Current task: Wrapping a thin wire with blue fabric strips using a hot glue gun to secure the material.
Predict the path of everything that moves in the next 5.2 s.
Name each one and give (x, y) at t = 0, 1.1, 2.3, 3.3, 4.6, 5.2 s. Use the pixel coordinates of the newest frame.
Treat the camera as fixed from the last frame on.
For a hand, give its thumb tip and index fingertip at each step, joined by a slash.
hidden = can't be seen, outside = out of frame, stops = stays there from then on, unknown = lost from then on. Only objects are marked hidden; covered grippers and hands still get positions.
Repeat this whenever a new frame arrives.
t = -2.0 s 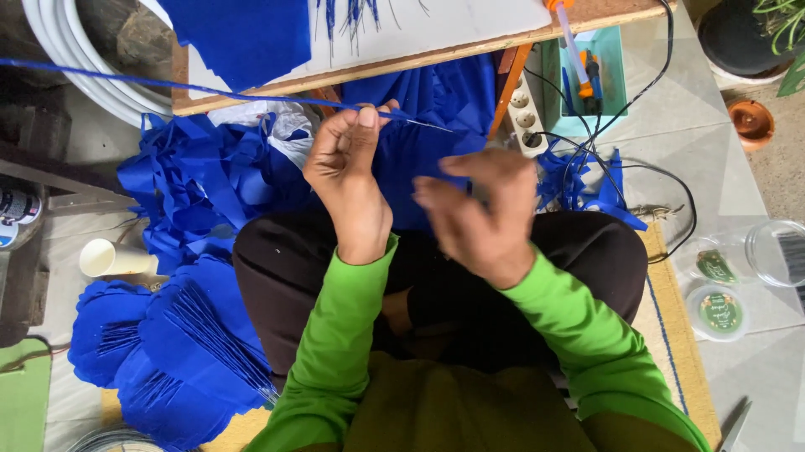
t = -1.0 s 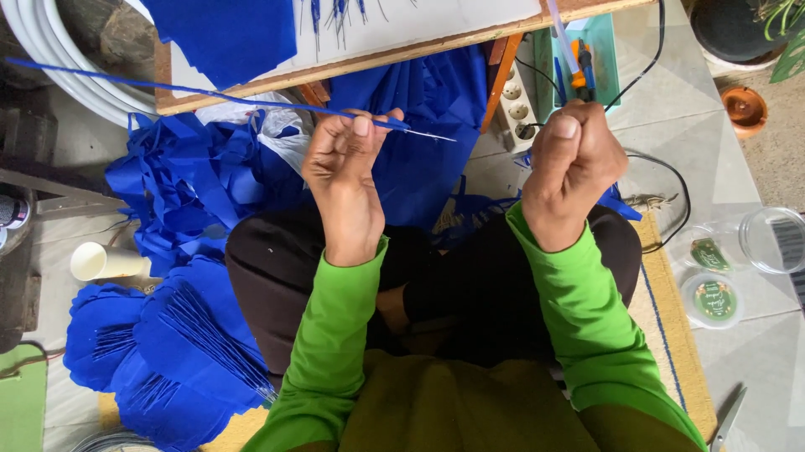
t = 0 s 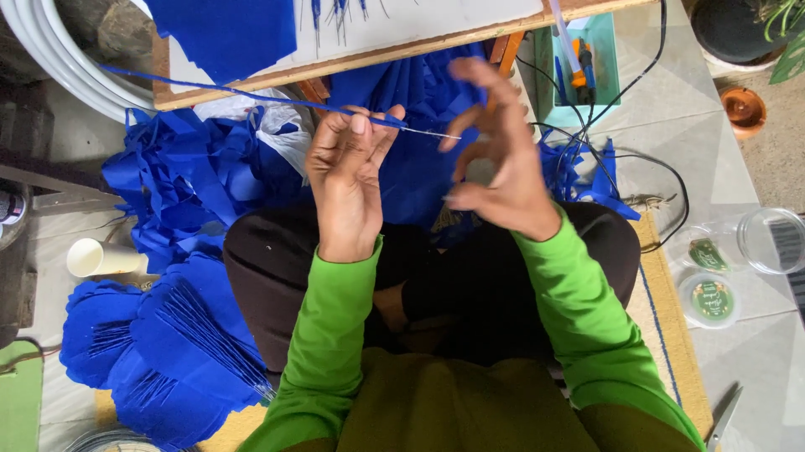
blue fabric-wrapped wire: (277, 100) (255, 123) (150, 197) (179, 226) (186, 219) (191, 198)
orange hot glue gun: (555, 5) (555, 5) (483, 157) (440, 170) (448, 168) (493, 159)
left hand: (364, 124)/(364, 127) (285, 132)/(281, 138) (296, 129)/(297, 128) (316, 139)/(315, 134) (312, 142)/(312, 139) (304, 142)/(301, 140)
right hand: (459, 194)/(469, 75) (626, 4)/outside (465, 189)/(479, 153) (432, 193)/(448, 195) (438, 193)/(452, 178) (470, 185)/(490, 164)

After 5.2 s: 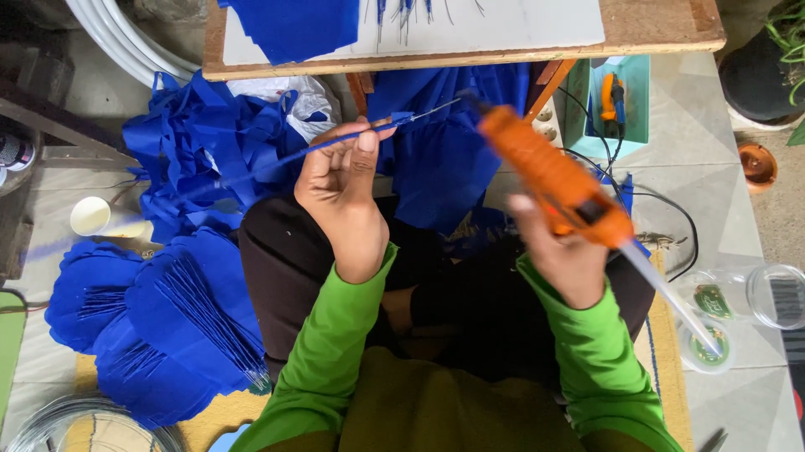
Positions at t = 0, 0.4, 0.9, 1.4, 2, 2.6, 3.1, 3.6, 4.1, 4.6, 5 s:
blue fabric-wrapped wire: (252, 173) (269, 142) (312, 125) (305, 106) (303, 86) (321, 87) (340, 87) (328, 87) (300, 86) (270, 128) (272, 151)
orange hot glue gun: (557, 180) (631, 92) (695, 16) (644, 11) (648, 53) stops
left hand: (371, 134)/(368, 132) (353, 136)/(347, 135) (351, 130)/(348, 131) (433, 142)/(433, 142) (458, 158)/(460, 160) (447, 153)/(447, 160) (450, 157)/(457, 158) (452, 155)/(457, 156) (456, 151)/(453, 153) stops
right hand: (516, 201)/(538, 183) outside (740, 29)/outside (661, 35)/(628, 35) (480, 170)/(474, 166) (490, 159)/(477, 157) (481, 163)/(471, 171) (523, 149)/(475, 171) (539, 176)/(477, 162) (488, 217)/(478, 147) (471, 218)/(472, 145)

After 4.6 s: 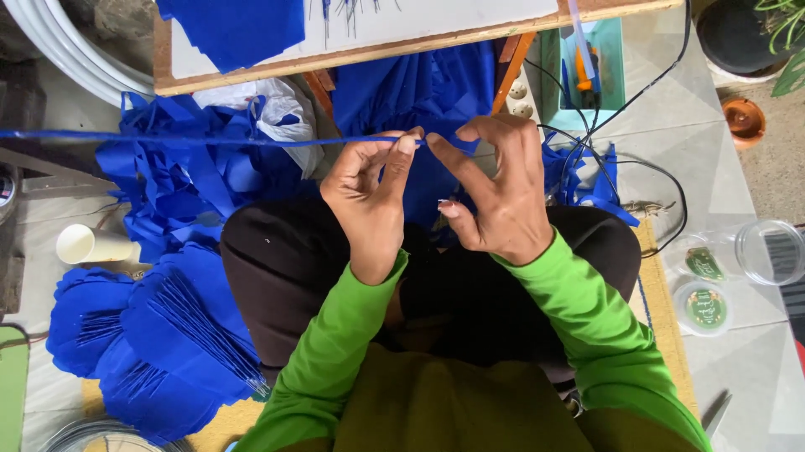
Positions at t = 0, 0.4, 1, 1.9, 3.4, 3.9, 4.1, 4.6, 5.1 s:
blue fabric-wrapped wire: (208, 141) (213, 164) (250, 178) (267, 174) (275, 171) (274, 140) (268, 168) (256, 213) (253, 200)
left hand: (413, 140)/(405, 142) (411, 141)/(403, 143) (417, 148)/(413, 150) (408, 149)/(402, 157) (395, 148)/(396, 153) (410, 151)/(407, 158) (417, 157)/(415, 160) (428, 166)/(421, 168) (413, 163)/(413, 163)
right hand: (439, 208)/(426, 136) (426, 210)/(419, 135) (491, 180)/(445, 131) (483, 211)/(490, 205) (444, 248)/(443, 247) (521, 206)/(503, 208) (485, 188)/(477, 185) (492, 175)/(451, 155) (491, 213)/(493, 206)

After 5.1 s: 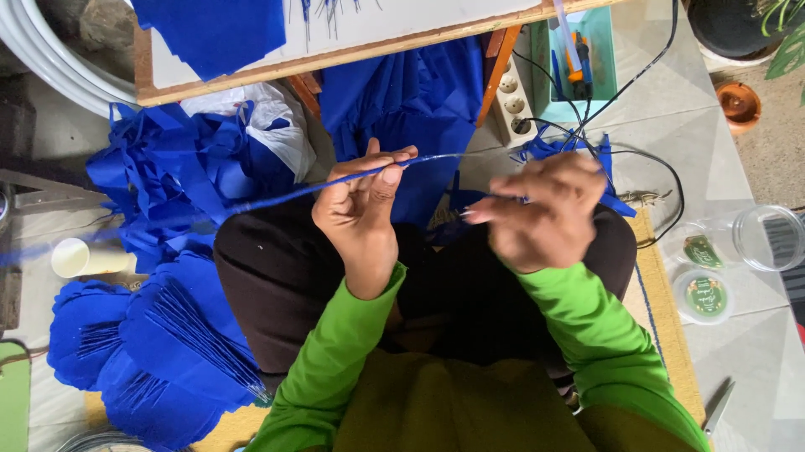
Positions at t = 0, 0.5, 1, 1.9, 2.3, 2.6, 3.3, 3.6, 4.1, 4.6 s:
blue fabric-wrapped wire: (233, 210) (234, 160) (242, 136) (325, 107) (373, 129) (381, 79) (298, 71) (258, 97) (201, 123) (247, 18)
left hand: (395, 165)/(395, 164) (406, 166)/(403, 166) (418, 174)/(419, 170) (421, 191)/(418, 187) (389, 182)/(415, 176) (416, 182)/(430, 180) (322, 152)/(338, 139) (329, 172)/(300, 130) (281, 185)/(253, 149) (246, 1)/outside
right hand: (476, 212)/(479, 205) (453, 185)/(460, 177) (456, 186)/(457, 185) (449, 228)/(449, 228) (452, 227)/(445, 225) (453, 218)/(451, 218) (431, 208)/(427, 205) (412, 226)/(411, 223) (531, 227)/(532, 217) (625, 294)/(609, 293)

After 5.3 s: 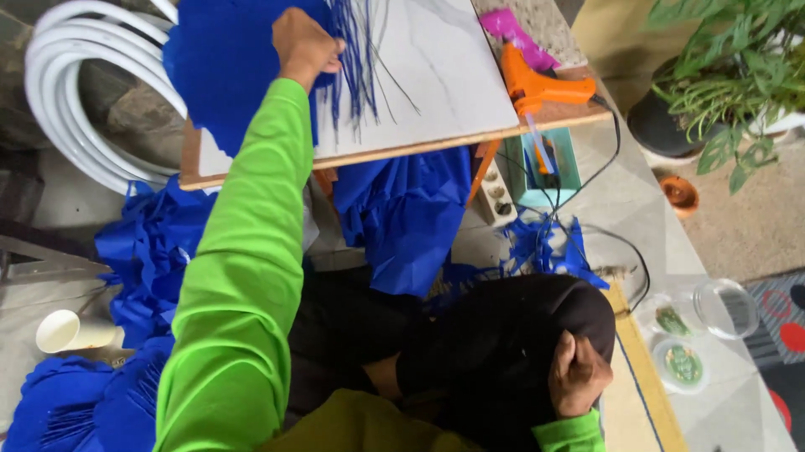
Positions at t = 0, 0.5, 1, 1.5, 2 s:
left hand: (340, 38)/(332, 49) (374, 265)/(377, 271) outside outside outside
right hand: (570, 334)/(566, 354) (552, 359)/(545, 358) outside outside outside

